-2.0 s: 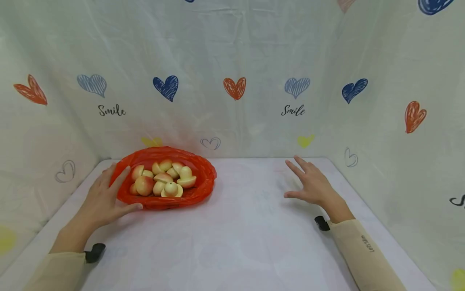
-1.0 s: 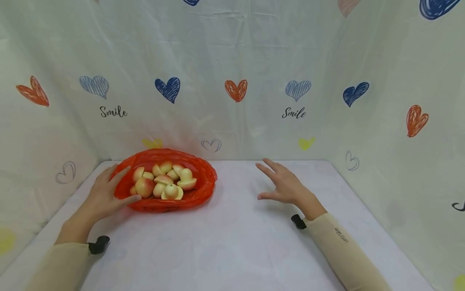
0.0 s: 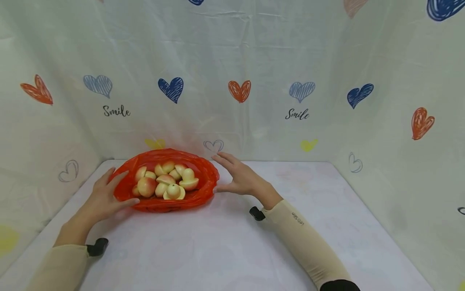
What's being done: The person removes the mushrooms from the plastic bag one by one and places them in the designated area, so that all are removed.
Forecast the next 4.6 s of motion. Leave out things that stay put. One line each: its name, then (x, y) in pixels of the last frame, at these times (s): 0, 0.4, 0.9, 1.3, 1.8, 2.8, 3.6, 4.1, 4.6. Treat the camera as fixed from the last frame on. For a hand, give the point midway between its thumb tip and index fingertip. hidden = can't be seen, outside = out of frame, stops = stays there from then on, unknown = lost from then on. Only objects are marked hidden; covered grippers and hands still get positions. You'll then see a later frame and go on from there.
right hand: (209, 175) (191, 174) (174, 180) (173, 181) (178, 182) (189, 186) (184, 187) stops

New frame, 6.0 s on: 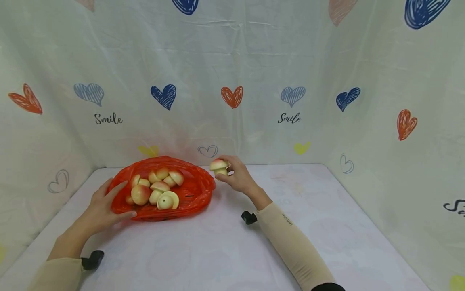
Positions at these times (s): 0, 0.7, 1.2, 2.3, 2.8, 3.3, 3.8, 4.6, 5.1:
cream mushroom with reddish cap: (220, 167) (225, 171) (226, 175) stops
right hand: (213, 168) (218, 172) (220, 175) (221, 176) (222, 175) (215, 172) (199, 174) (171, 187) (161, 195)

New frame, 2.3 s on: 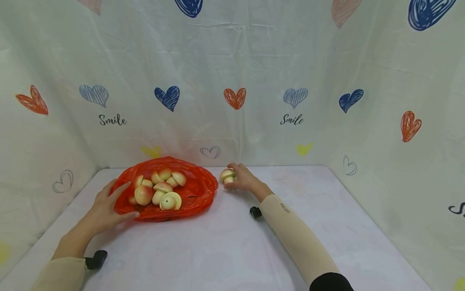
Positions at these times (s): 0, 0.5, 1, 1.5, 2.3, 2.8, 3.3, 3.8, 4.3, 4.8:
cream mushroom with reddish cap: (171, 201) (171, 201) (171, 201) (171, 201) (171, 201) (171, 201) (170, 200) (170, 201) (176, 200) (180, 199)
right hand: (223, 177) (224, 176) (218, 173) (202, 175) (174, 187) (164, 196) (159, 200) (161, 204) (169, 201) (172, 201)

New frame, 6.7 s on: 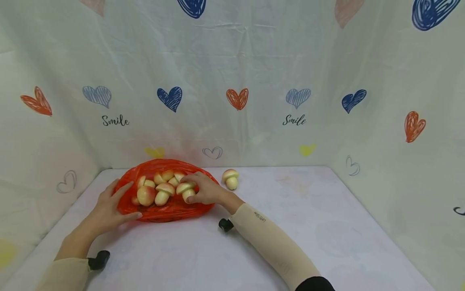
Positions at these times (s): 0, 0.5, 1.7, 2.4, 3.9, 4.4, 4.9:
cream mushroom with reddish cap: (187, 192) (201, 184) (240, 171) (248, 173) (249, 176) stops
right hand: (179, 194) (194, 185) (235, 171) (243, 173) stops

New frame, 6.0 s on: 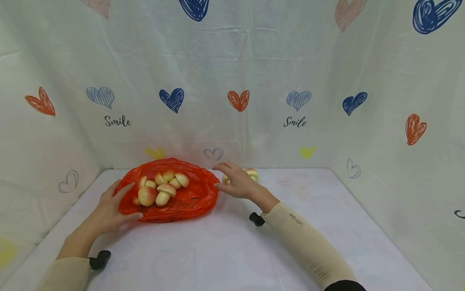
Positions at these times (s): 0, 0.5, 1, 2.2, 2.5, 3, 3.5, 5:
cream mushroom with reddish cap: (166, 194) (166, 194) (166, 194) (166, 195) (168, 195) (165, 196) (172, 195) (184, 191)
right hand: (210, 179) (187, 186) (168, 194) (162, 192) (163, 193) (156, 197) (163, 198) (176, 192)

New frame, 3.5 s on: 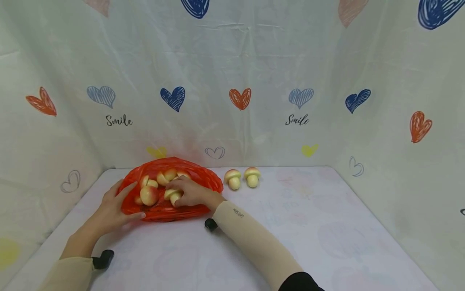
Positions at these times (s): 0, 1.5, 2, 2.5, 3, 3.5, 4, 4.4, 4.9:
cream mushroom with reddish cap: (174, 195) (186, 191) (199, 187) (220, 178) (243, 173) (253, 173) (263, 171) (268, 171) (271, 173)
right hand: (165, 198) (178, 192) (191, 188) (215, 181) (237, 175) (248, 173) (258, 171) (263, 171) (266, 173)

